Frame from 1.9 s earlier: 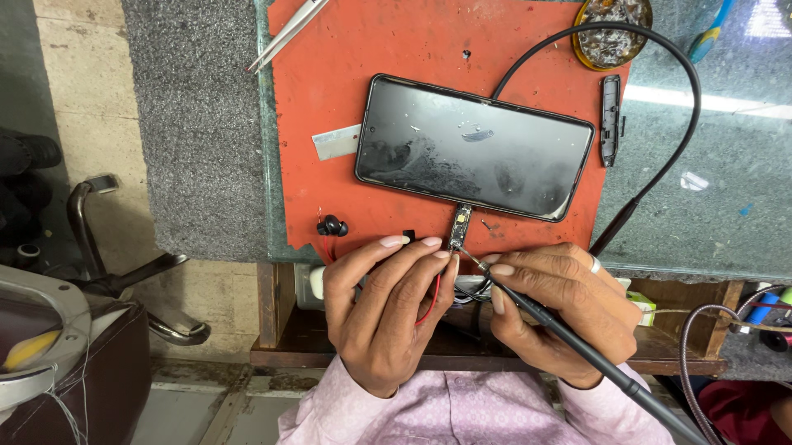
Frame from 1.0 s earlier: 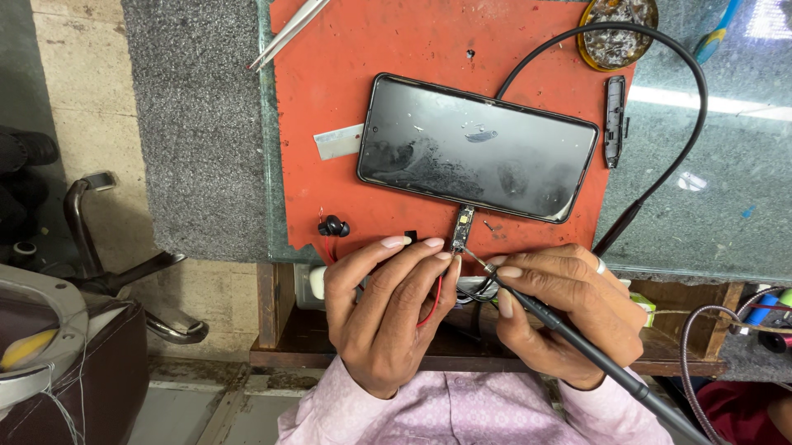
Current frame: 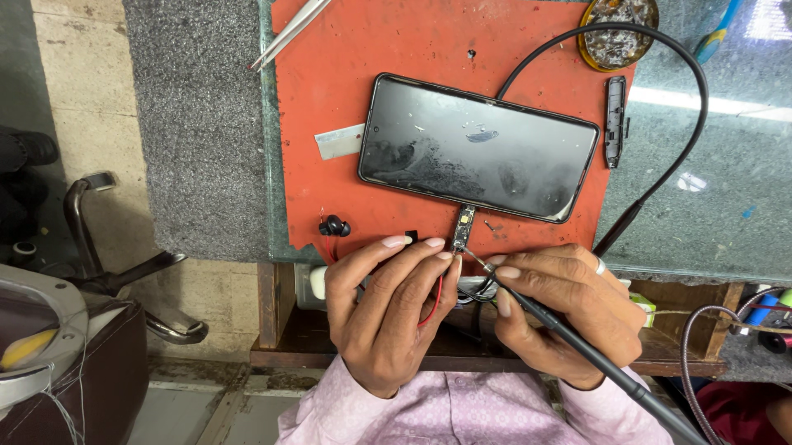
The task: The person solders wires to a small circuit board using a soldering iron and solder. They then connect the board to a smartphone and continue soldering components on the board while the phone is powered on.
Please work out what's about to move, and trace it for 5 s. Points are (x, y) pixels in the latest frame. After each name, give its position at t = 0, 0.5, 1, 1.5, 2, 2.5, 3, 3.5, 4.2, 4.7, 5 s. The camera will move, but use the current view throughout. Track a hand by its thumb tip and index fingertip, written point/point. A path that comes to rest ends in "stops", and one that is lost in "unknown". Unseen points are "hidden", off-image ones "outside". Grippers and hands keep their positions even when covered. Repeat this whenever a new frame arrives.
black-handled soldering iron: (577, 339) (590, 337) (567, 317) (541, 311) (559, 327) (529, 310) (523, 293) (525, 321) (571, 327) (581, 331) (581, 331)
right hand: (497, 282)/(518, 268) (527, 284)/(545, 266) (512, 271)/(524, 255) (485, 249)/(492, 241) (522, 277)/(532, 254) (476, 254)/(479, 248) (488, 236)/(487, 244) (471, 260)/(475, 252) (528, 277)/(549, 257) (538, 282)/(555, 258) (540, 277)/(554, 256)

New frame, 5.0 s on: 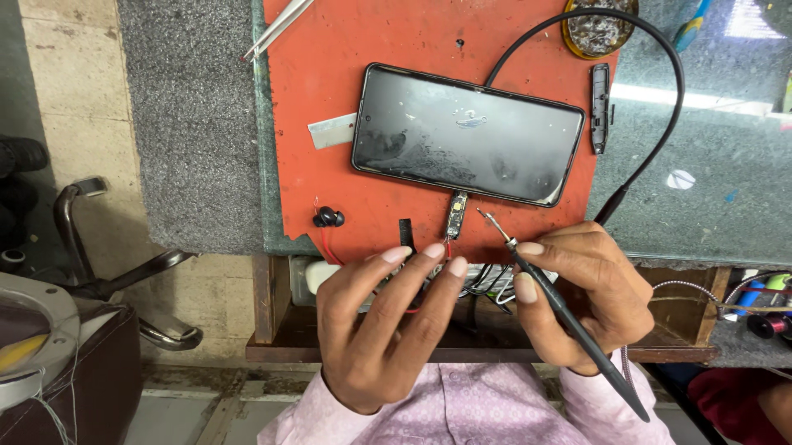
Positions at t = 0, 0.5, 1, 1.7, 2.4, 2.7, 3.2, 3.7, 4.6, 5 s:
black-handled soldering iron: (568, 316) (566, 322) (572, 319) (570, 311) (571, 311) (571, 313) (568, 313) (568, 314) (587, 311) (547, 295)
left hand: (444, 287)/(454, 260) (442, 278)/(446, 250) (445, 272)/(442, 249) stops
right hand: (527, 266)/(540, 244) (516, 274)/(528, 251) (509, 277)/(517, 260) (501, 269)/(506, 246) (501, 268)/(508, 248) (500, 269)/(506, 250) (496, 268)/(505, 249) (496, 267)/(505, 248) (526, 266)/(529, 251) (493, 243)/(498, 239)

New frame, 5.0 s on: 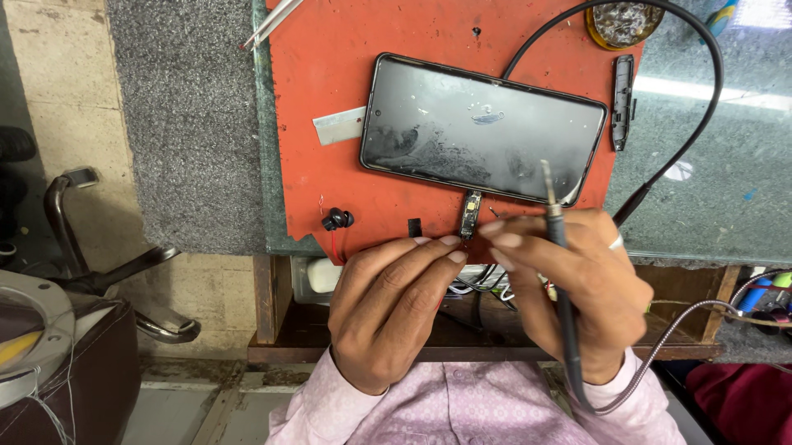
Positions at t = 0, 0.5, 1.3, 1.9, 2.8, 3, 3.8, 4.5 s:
black-handled soldering iron: (564, 297) (534, 288) (525, 289) (539, 272) (608, 316) (562, 321) (525, 294) (540, 287)
thin red wire: hidden hidden hidden hidden (441, 292) (457, 253) (416, 298) (438, 287)
left hand: (453, 268)/(455, 246) (452, 270)/(451, 248) (448, 273)/(449, 248) (450, 272)/(448, 248) (455, 267)/(447, 254) (450, 267)/(447, 257) (439, 264)/(430, 260) (449, 260)/(447, 244)
right hand: (508, 241)/(514, 237) (475, 234)/(489, 231) (473, 234)/(493, 240) (505, 219)/(517, 224) (547, 251)/(585, 262) (515, 261)/(530, 268) (479, 238)/(489, 244) (492, 223)/(514, 237)

